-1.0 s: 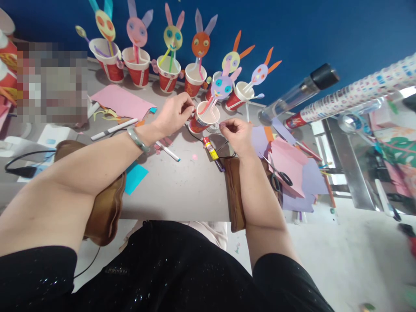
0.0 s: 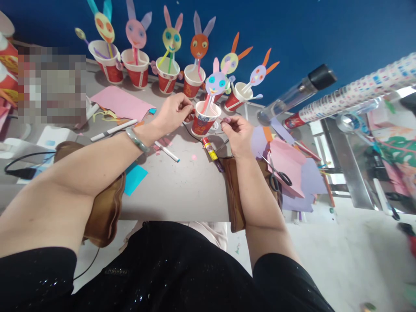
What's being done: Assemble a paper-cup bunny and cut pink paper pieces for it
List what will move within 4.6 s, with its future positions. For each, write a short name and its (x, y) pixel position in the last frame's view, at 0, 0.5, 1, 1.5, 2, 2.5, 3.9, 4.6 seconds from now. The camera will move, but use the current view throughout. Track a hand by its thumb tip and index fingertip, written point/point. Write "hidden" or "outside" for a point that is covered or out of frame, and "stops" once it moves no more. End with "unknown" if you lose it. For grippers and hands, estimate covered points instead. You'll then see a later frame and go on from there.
small pink paper piece: (194, 158) (194, 158) (194, 158) (194, 158) (194, 158) hidden (192, 154) (211, 133)
left hand: (191, 107)/(190, 109) (193, 108)/(191, 109) (192, 108)/(190, 109) (192, 108)/(191, 109) (189, 105)/(188, 106) (187, 110)/(188, 109) (192, 109)/(189, 108) (208, 134)/(215, 132)
right hand: (220, 122)/(223, 121) (224, 116)/(221, 122) (222, 118)/(221, 122) (222, 118)/(223, 123) (232, 116)/(234, 112) (194, 156)/(197, 155) (194, 153)/(196, 154) (210, 135)/(213, 138)

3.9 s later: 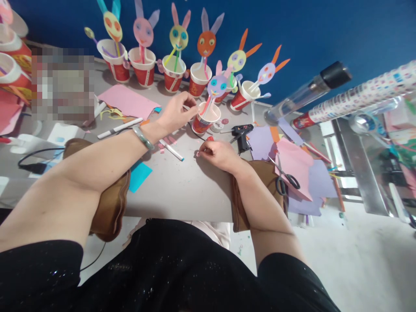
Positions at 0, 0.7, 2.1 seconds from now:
small pink paper piece: (197, 153) (217, 132) (214, 127)
left hand: (198, 107)/(194, 107) (214, 133)/(221, 131) (209, 130)/(209, 130)
right hand: (198, 153)/(200, 153) (216, 134)/(219, 137) (210, 131)/(214, 134)

